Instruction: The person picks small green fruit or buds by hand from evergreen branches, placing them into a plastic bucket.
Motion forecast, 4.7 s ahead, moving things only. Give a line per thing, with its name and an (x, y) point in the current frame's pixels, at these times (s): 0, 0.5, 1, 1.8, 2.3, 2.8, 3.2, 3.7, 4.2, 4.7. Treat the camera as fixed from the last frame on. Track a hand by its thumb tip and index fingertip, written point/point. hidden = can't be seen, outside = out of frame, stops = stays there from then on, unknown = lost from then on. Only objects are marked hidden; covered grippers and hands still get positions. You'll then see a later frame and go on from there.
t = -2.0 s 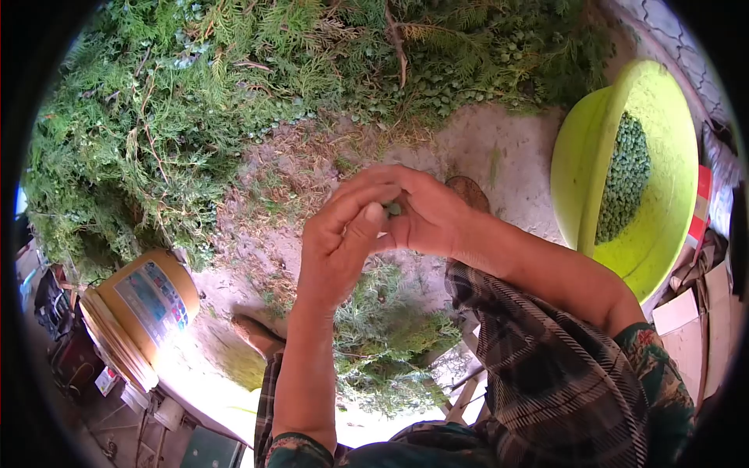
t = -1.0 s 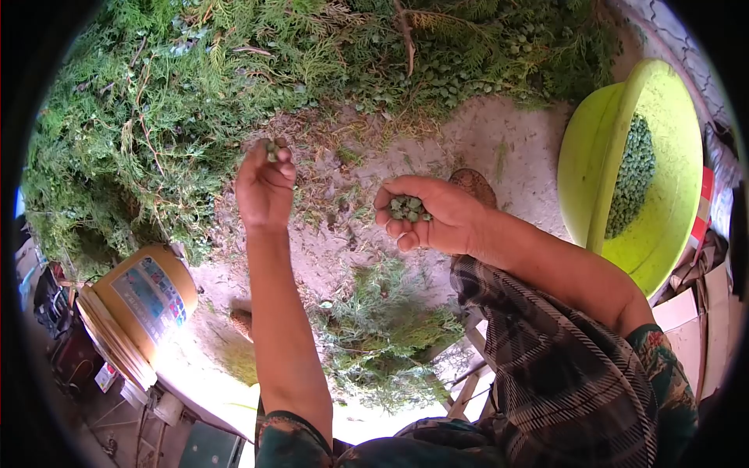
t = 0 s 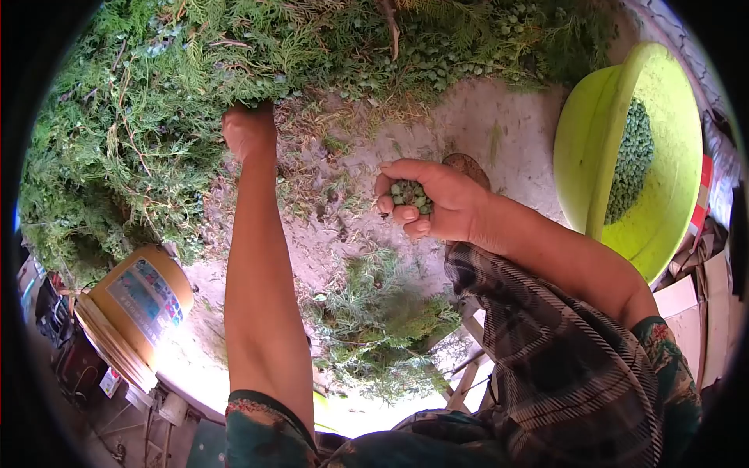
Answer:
handful of green cypress cones: (410, 195) (412, 198) (407, 198) (414, 193) (416, 196) (420, 204) (421, 182) (411, 193) (418, 198) hidden
left hand: (267, 100)/(250, 103) (260, 101)/(252, 103) (237, 159)/(246, 133) (307, 92)/(273, 95) (264, 142)/(280, 121) (376, 183)/(399, 181) (288, 187)/(257, 168) (275, 184)/(269, 177) (342, 210)/(331, 192) (327, 131)/(318, 104)
right hand: (387, 169)/(387, 191) (390, 176)/(391, 192) (385, 173)/(385, 192) (392, 164)/(388, 183) (395, 168)/(391, 187) (386, 159)/(372, 176) (404, 151)/(393, 169) (396, 158)/(382, 175) (407, 155)/(387, 176) (659, 171)/(660, 144)

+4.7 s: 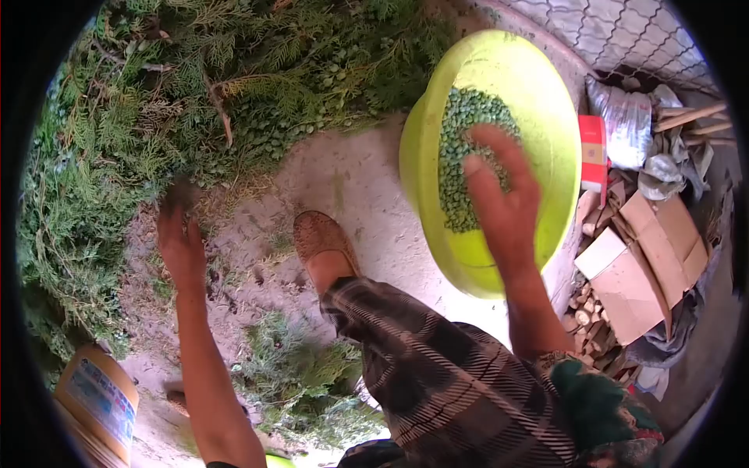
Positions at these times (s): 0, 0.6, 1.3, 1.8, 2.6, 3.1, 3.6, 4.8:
left hand: (194, 219)/(182, 197) (167, 253)/(170, 240) (281, 346)/(264, 314) (191, 306)/(171, 276) (124, 292)/(118, 284) (139, 324)/(139, 320) (156, 304)/(151, 301) (213, 316)/(199, 300)
right hand: (475, 164)/(472, 137) (279, 278)/(276, 273) (278, 269)/(265, 264) (273, 267)/(260, 265) (277, 267)/(261, 261) (278, 265)/(262, 260) (273, 265)/(259, 262) (215, 281)/(218, 303)

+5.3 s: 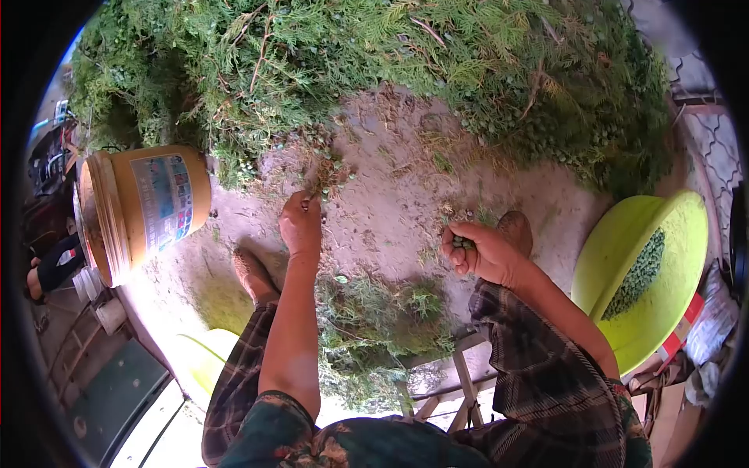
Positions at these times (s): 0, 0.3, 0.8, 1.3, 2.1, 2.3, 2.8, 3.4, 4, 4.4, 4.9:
left hand: (313, 202)/(310, 197) (314, 208)/(310, 201) (337, 216)/(333, 211) (324, 208)/(321, 203) (333, 208)/(328, 201) (396, 233)/(393, 224) (346, 182)/(342, 176) (339, 164)/(334, 159) (315, 181)/(313, 175) (295, 179)/(292, 171) (380, 196)/(376, 192)

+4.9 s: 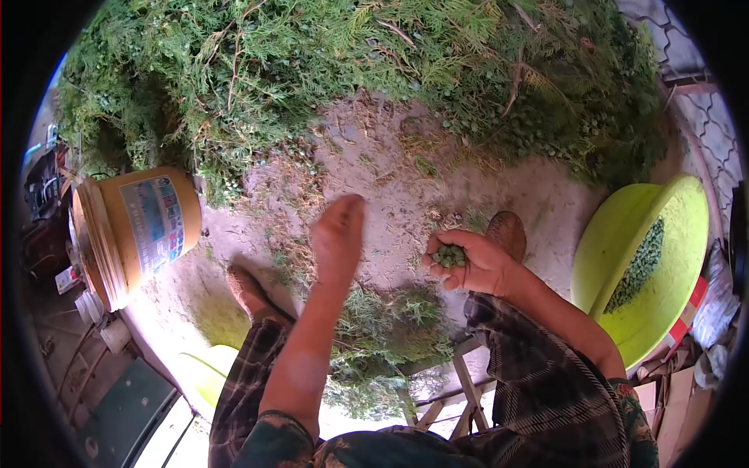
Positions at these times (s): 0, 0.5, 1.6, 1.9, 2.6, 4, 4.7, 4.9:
handful of green cypress cones: (449, 256) (453, 253) (457, 245) hidden hidden (491, 227) (475, 247) (475, 248)
left hand: (361, 208)/(358, 203) (297, 192)/(295, 186) (313, 162)/(307, 165) (316, 217)/(312, 217) (343, 256)/(340, 253) (288, 158)/(284, 152) (273, 174)/(282, 167) (294, 157)/(296, 156)
right hand: (445, 231)/(435, 247) (446, 233)/(440, 248) (454, 248)/(442, 233) (469, 212)/(458, 227) (449, 253)/(441, 288) (488, 192)/(476, 215) (464, 217)/(458, 240) (465, 218)/(459, 240)

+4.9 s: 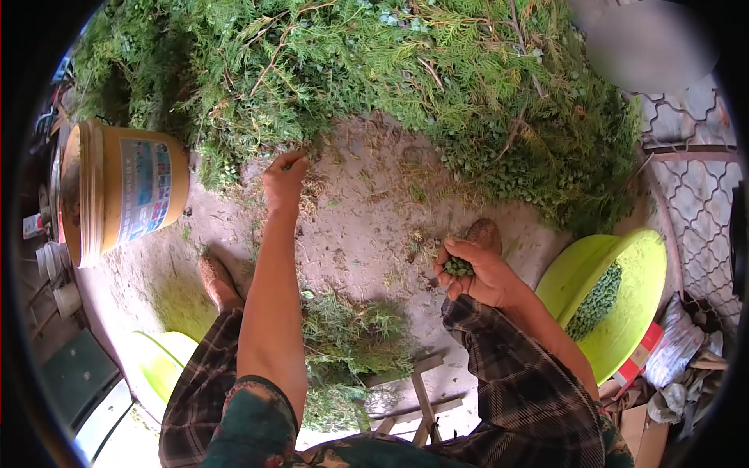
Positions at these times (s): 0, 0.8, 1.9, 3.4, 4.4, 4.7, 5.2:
handful of green cypress cones: (458, 267) (455, 263) (454, 260) (453, 245) (457, 250) (461, 250) (466, 254)
left hand: (302, 158)/(302, 157) (331, 142)/(325, 139) (300, 148)/(284, 145) (438, 232)/(441, 216) (435, 236)/(432, 236) (404, 219)/(403, 215) (280, 160)/(274, 159)
right hand: (453, 240)/(444, 259) (447, 239)/(438, 258) (451, 232)/(442, 247) (457, 216)/(437, 226) (460, 221)/(442, 232) (463, 221)/(444, 235) (467, 222)/(455, 239)

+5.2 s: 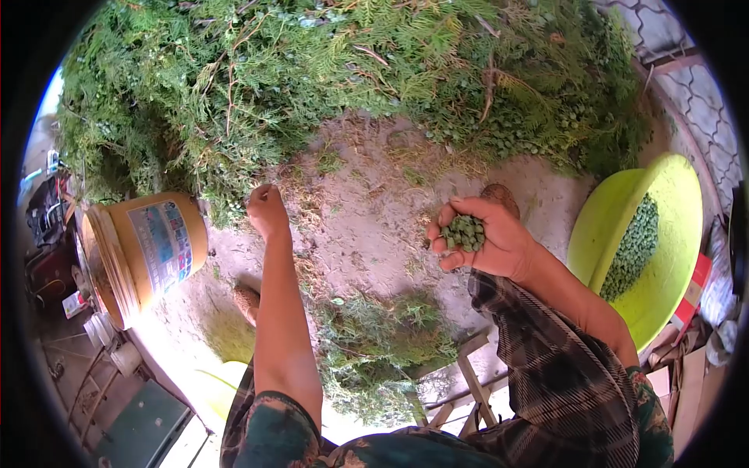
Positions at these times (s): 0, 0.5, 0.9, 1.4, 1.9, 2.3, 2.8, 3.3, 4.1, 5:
handful of green cypress cones: (463, 233) (461, 235) (458, 237) (457, 237) (456, 237) (456, 239) (456, 240) (456, 240) (458, 242) (447, 246)
left hand: (273, 185)/(269, 185) (270, 183)/(271, 180) (290, 156)/(282, 161) (266, 169)/(268, 168) (270, 171)/(273, 173) (262, 191)/(263, 190) (305, 182)/(299, 184) (260, 176)/(253, 179) (267, 199)/(264, 202) (311, 223)/(313, 223)

